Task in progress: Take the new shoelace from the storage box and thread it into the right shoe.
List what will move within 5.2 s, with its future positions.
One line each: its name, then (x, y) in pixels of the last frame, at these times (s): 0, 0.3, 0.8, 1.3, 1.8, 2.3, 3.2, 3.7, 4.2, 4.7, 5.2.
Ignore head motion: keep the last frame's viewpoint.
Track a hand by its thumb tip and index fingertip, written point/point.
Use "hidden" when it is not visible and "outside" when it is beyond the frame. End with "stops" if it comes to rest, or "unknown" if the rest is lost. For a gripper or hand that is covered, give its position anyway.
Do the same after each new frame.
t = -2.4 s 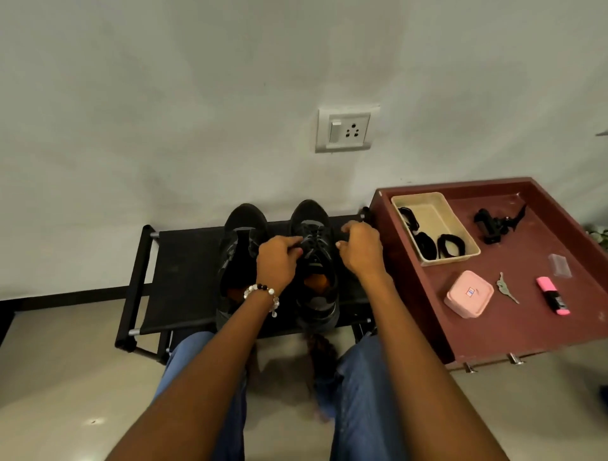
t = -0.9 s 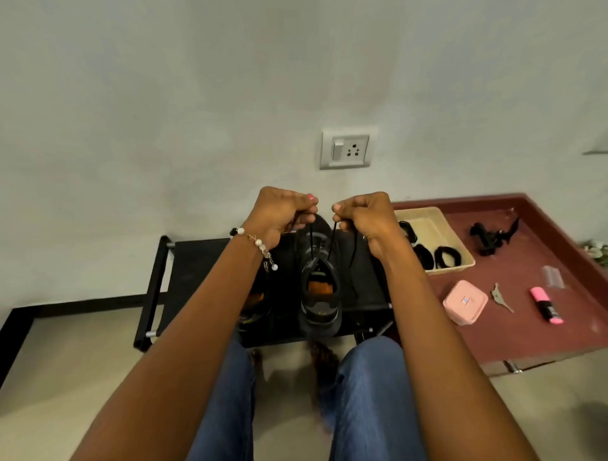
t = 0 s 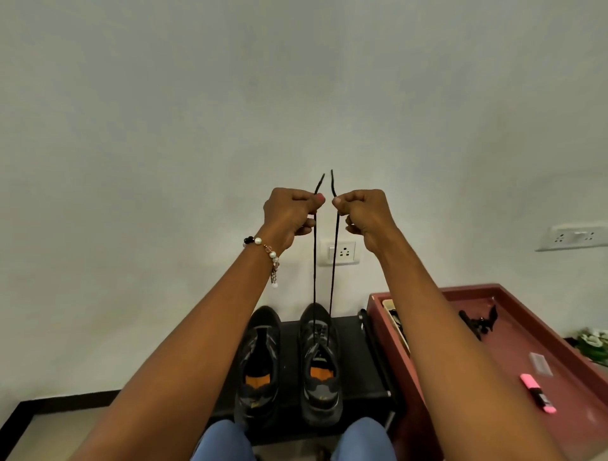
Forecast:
black shoelace: (324, 261) (326, 256) (325, 252) (329, 251) (331, 251) (331, 254) (328, 256) (329, 255) (328, 257) (324, 292) (318, 331)
left hand: (323, 195)/(318, 200) (330, 193)/(326, 189) (324, 188)/(322, 189) (331, 183)/(329, 184) (335, 183)/(335, 187) (334, 193)/(333, 190) (335, 198)/(335, 191) (331, 200)/(334, 192) (284, 226)/(290, 221) (302, 292)/(299, 288) (275, 297)/(279, 302)
right hand: (335, 201)/(336, 205) (331, 194)/(331, 197) (328, 194)/(330, 192) (331, 190)/(331, 191) (338, 193)/(337, 195) (340, 199)/(356, 183) (345, 202)/(351, 192) (347, 195)/(345, 195) (356, 223)/(355, 225) (370, 270)/(363, 275) (347, 312)/(349, 309)

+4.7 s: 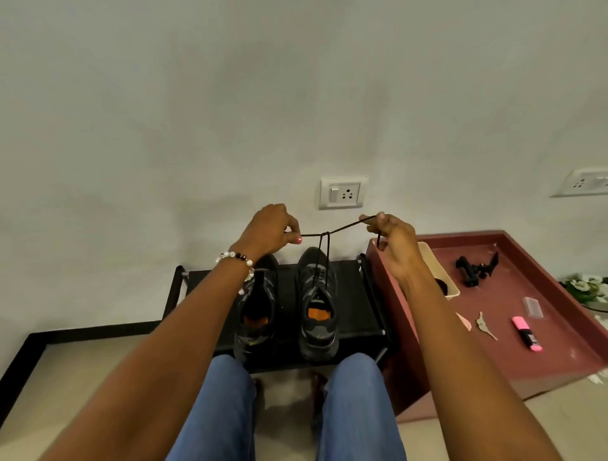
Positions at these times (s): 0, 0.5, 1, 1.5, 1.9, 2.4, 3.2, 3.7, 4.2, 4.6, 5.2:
black shoelace: (325, 238) (317, 278) (319, 279) (317, 287) (319, 287) (319, 286) (318, 277) (320, 270) (321, 275) (318, 272) (324, 273)
left hand: (301, 238)/(298, 234) (272, 242)/(276, 248) (299, 269)/(300, 276) (272, 283)/(274, 290) (301, 288)/(295, 283) (306, 282)/(302, 289) (304, 261)/(313, 265) (313, 265)/(314, 259) (321, 266)/(316, 265) (319, 266)/(318, 265) (324, 274)/(324, 267)
right hand: (376, 215)/(368, 221) (348, 259)/(350, 256) (361, 265)/(359, 269) (368, 284)/(365, 286) (342, 290)/(353, 290) (330, 289)/(330, 294) (338, 257)/(332, 261) (328, 266)/(328, 260) (323, 270)/(320, 267) (320, 268)/(316, 267) (328, 262)/(327, 266)

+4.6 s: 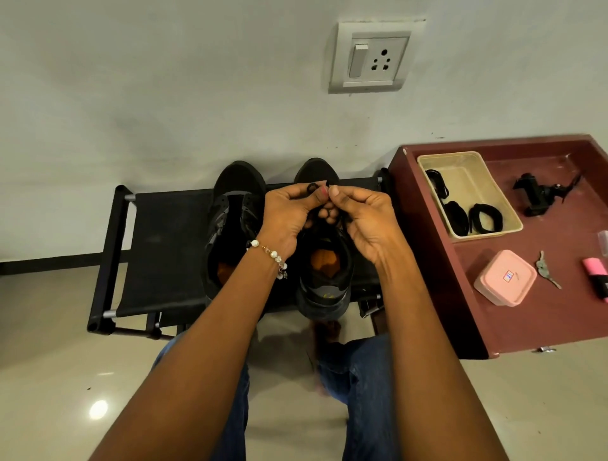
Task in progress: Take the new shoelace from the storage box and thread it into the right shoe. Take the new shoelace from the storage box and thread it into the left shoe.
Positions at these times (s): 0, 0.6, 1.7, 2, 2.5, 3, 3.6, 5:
black shoelace: (327, 200) (335, 200) (323, 206) (321, 205) (323, 207) (325, 222) stops
black shoelace: (485, 219) (485, 219) (485, 219) (485, 219) (485, 219) (485, 219) (485, 219) (476, 210)
left hand: (328, 190)/(326, 187) (335, 202)/(335, 190) (322, 195)/(328, 205) (318, 189)/(320, 202) (319, 190)/(322, 196) (278, 213)/(284, 215) (290, 236)/(295, 216) (425, 194)/(442, 193)
right hand: (330, 193)/(324, 191) (342, 182)/(340, 189) (319, 215)/(328, 199) (327, 205)/(328, 193) (329, 198)/(329, 195) (359, 225)/(360, 234) (354, 237)/(353, 246) (484, 219)/(486, 214)

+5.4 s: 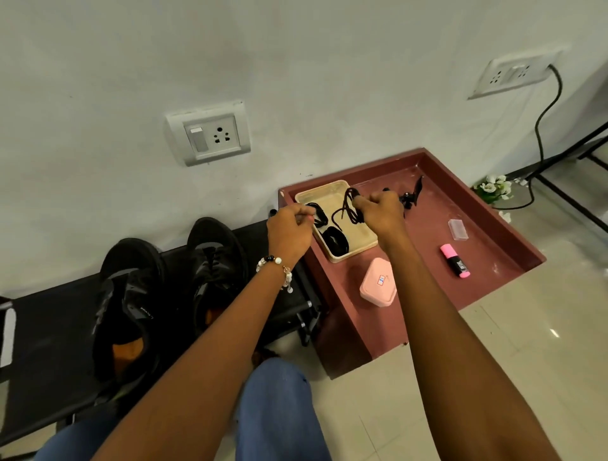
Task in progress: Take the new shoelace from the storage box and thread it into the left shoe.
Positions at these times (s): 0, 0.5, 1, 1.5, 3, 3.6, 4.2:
black shoelace: (351, 206) (249, 182) (90, 282) (54, 268) (104, 285) stops
left hand: (309, 217)/(314, 209) (232, 206)/(234, 196) outside (18, 271)/(44, 254) (97, 289)/(96, 280) stops
right hand: (355, 202)/(367, 215) (261, 164)/(251, 180) (133, 263)/(133, 269) (102, 262)/(110, 222) (117, 275)/(119, 276) (114, 280)/(108, 281) (114, 279)/(103, 288)

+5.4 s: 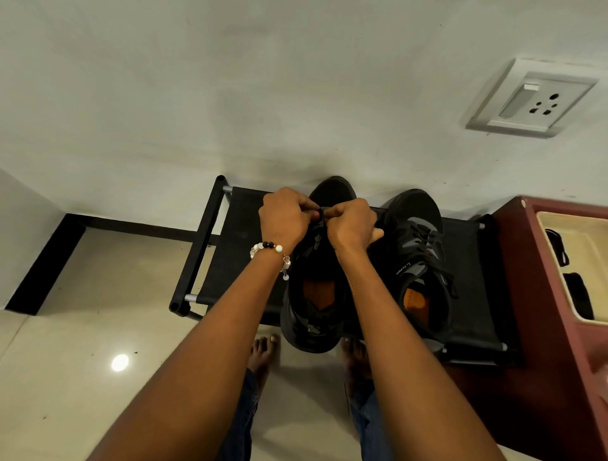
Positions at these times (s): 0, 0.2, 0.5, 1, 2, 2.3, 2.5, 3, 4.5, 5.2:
black shoelace: (321, 214) (321, 214) (324, 214) (313, 209) (333, 193) (340, 191) (343, 195) (322, 186) (338, 196) (342, 195)
left hand: (315, 209)/(317, 202) (316, 205)/(315, 202) (309, 199)/(305, 212) (309, 183)/(310, 180) (335, 197)/(337, 179) (315, 184)/(314, 193) (319, 182)/(316, 177) (266, 167)/(274, 168) (343, 202)/(348, 186) (334, 190)/(336, 187)
right hand: (337, 221)/(325, 212) (335, 216)/(326, 209) (324, 215)/(334, 210) (326, 212)/(335, 208) (339, 191)/(340, 185) (358, 199)/(362, 191) (366, 199)/(369, 198) (368, 198)/(370, 198) (344, 190)/(347, 192) (349, 193)/(352, 194)

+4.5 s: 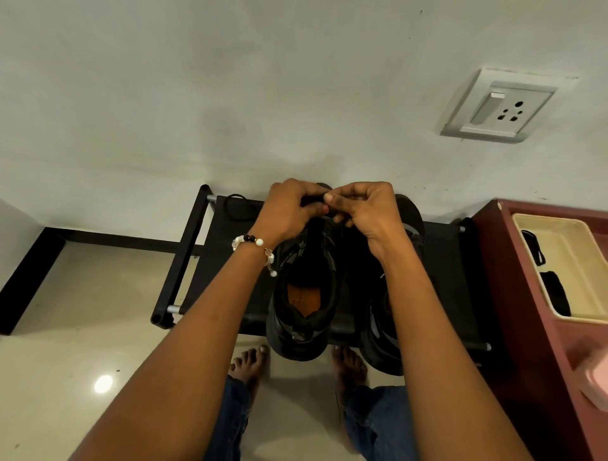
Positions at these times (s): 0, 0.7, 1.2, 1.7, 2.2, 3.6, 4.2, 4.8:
black shoelace: (320, 202) (324, 201) (315, 186) (305, 191) (325, 204) (327, 223) (328, 225) (327, 217)
left hand: (325, 208)/(330, 192) (317, 196)/(318, 194) (302, 179)/(305, 185) (271, 182)/(272, 190) (324, 203)/(325, 197) (319, 217)/(320, 219) (321, 222)/(316, 222) (303, 214)/(305, 197)
right hand: (325, 196)/(329, 198) (330, 199)/(334, 199) (326, 202)/(332, 184) (347, 199)/(338, 192) (328, 198)/(331, 207) (331, 222)/(331, 220) (333, 227)/(335, 221) (350, 208)/(345, 217)

